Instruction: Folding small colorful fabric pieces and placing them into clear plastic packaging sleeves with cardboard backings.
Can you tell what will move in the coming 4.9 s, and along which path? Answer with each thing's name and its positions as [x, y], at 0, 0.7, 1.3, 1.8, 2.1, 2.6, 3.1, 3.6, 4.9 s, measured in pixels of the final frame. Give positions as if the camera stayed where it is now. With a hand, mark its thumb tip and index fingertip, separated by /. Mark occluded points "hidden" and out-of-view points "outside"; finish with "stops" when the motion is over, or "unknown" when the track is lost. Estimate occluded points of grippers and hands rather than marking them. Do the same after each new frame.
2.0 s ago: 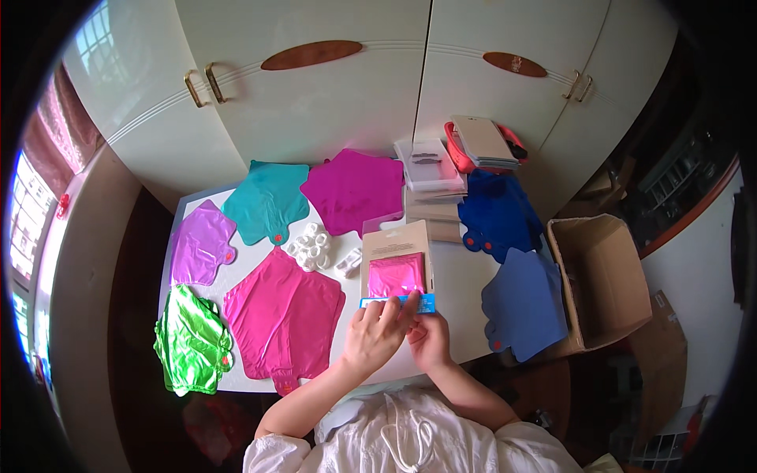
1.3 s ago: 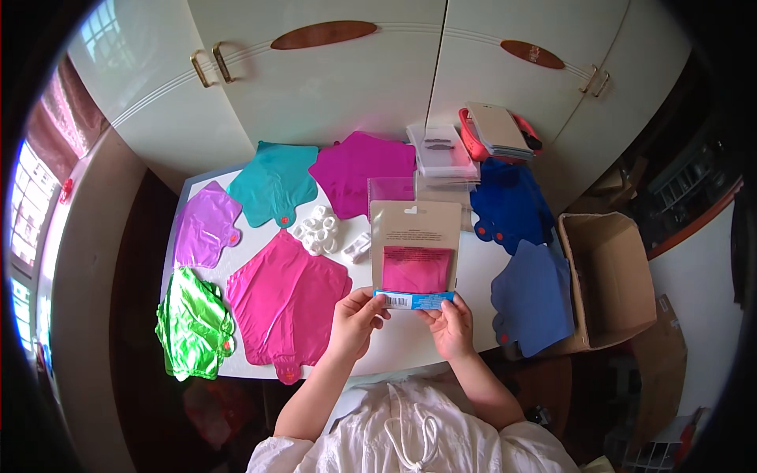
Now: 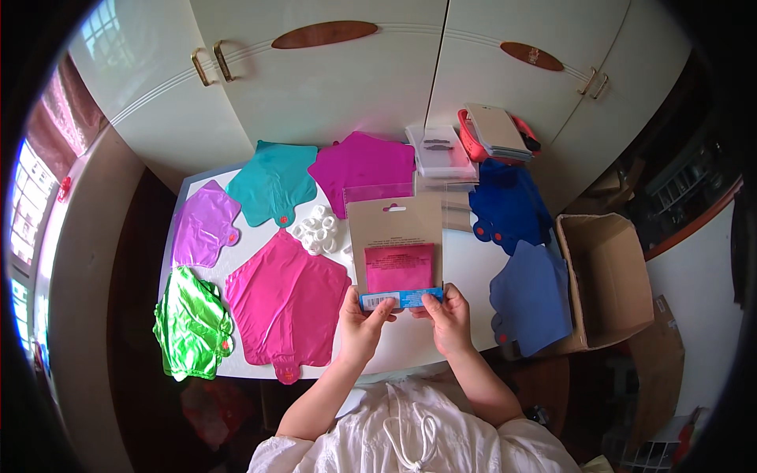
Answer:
clear sleeve with cardboard backing and folded pink piece: [396, 253] [410, 250] [412, 279] [407, 307] [406, 307] [408, 321] [411, 316] [404, 308] [407, 291]
left hand: [390, 298]/[379, 291] [391, 299]/[387, 297] [381, 317]/[382, 315] [366, 337]/[368, 336] [364, 335]/[365, 335] [364, 339]/[364, 340] [367, 334]/[366, 332] [363, 330]/[362, 327] [381, 334]/[390, 321]
right hand: [427, 294]/[428, 296] [425, 301]/[428, 293] [486, 287]/[462, 261] [460, 283]/[453, 284] [462, 297]/[456, 295] [473, 324]/[469, 317] [475, 300]/[457, 297] [467, 287]/[453, 272] [441, 297]/[432, 288]

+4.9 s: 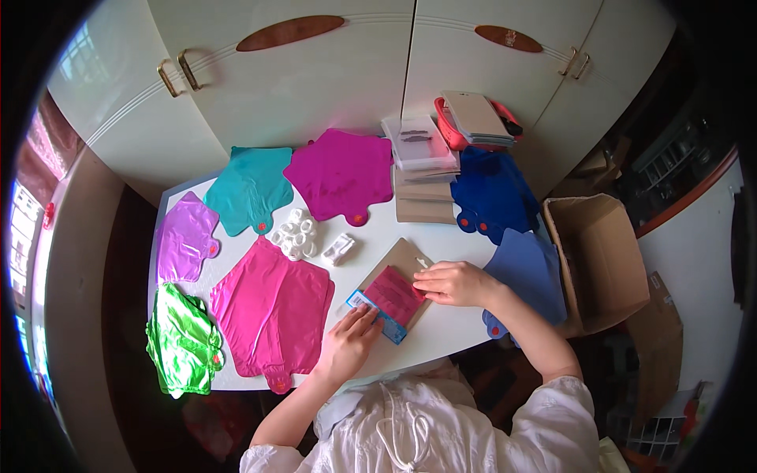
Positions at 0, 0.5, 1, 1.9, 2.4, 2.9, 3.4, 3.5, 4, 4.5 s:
thin white straw: hidden hidden hidden hidden hidden hidden hidden hidden [416, 197] [414, 321]
left hand: [370, 336]/[378, 322] [374, 337]/[380, 323] [377, 339]/[384, 323] [389, 338]/[391, 326] [396, 341]/[398, 330] [399, 337]/[400, 324] [392, 333]/[396, 316] [390, 333]/[394, 316] stops
right hand: [429, 293]/[419, 285] [414, 288]/[403, 277] [394, 288]/[384, 274] [362, 256]/[351, 227] [354, 263]/[345, 234] [356, 258]/[345, 243] [407, 205]/[416, 185] [405, 207]/[416, 184] [421, 202]/[419, 193] [427, 369]/[428, 360]

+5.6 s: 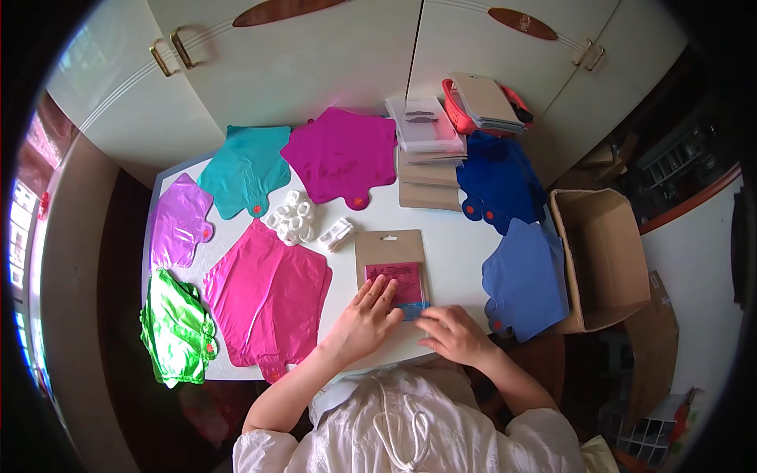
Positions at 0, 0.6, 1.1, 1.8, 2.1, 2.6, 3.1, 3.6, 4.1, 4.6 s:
clear sleeve with cardboard backing and folded pink piece: [393, 276] [392, 275] [391, 275] [389, 277] [389, 276] [388, 286] [388, 301] [392, 304] [390, 301] [398, 290]
thin white straw: [423, 296] [420, 273] [418, 262] [418, 262] [418, 262] [419, 269] [418, 284] [421, 290] [420, 287] hidden
left hand: [391, 320]/[387, 314] [393, 319]/[387, 315] [388, 333]/[396, 319] [421, 336]/[418, 331] [425, 331]/[420, 328] [395, 363]/[393, 359] [361, 370]/[368, 356] [365, 349]/[362, 350] [372, 343]/[347, 330] [379, 340]/[369, 328]
right hand: [423, 344]/[419, 322] [424, 320]/[419, 296] [427, 316]/[419, 296] [430, 310]/[417, 297] [431, 311]/[417, 297] [426, 340]/[419, 306] [426, 358]/[419, 320] [423, 345]/[431, 339] [419, 338]/[425, 313] [420, 335]/[422, 322]

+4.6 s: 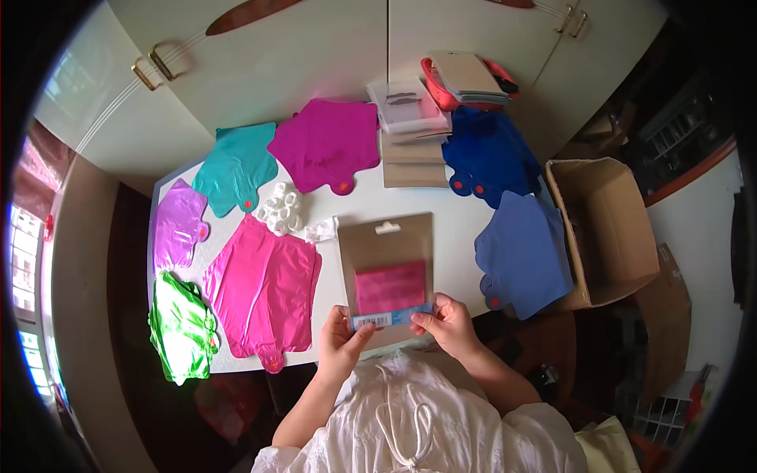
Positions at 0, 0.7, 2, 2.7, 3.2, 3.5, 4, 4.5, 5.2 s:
clear sleeve with cardboard backing and folded pink piece: [388, 272] [392, 270] [416, 299] [415, 295] [409, 295] [406, 297] [401, 297] [410, 300] [407, 304]
left hand: [371, 324]/[362, 312] [360, 300]/[377, 316] [400, 305]/[402, 303] [378, 289]/[399, 285] [377, 285]/[389, 298] [376, 288]/[384, 292] [371, 293]/[380, 285] [375, 284]/[388, 282] [374, 286]/[389, 279]
right hand: [414, 317]/[416, 304] [429, 312]/[427, 313] [431, 299]/[426, 283] [437, 282]/[428, 283] [434, 289]/[422, 277] [438, 290]/[419, 277] [436, 296]/[418, 280] [444, 295]/[437, 276] [439, 300]/[426, 273]

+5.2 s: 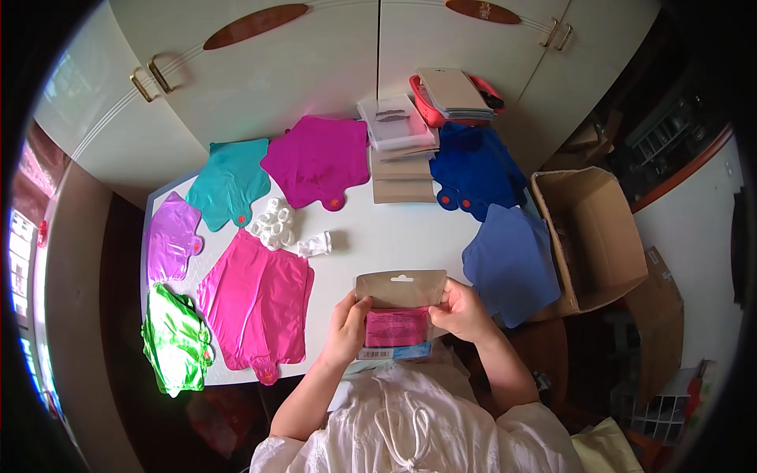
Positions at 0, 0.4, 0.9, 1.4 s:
clear sleeve with cardboard backing and folded pink piece: [397, 316] [400, 314] [510, 240] hidden
left hand: [365, 298]/[379, 291] [373, 297]/[380, 291] [366, 300]/[371, 289] [341, 316]/[352, 302]
right hand: [428, 311]/[415, 285] [425, 311]/[416, 287] [540, 248]/[539, 241] [549, 234]/[540, 223]

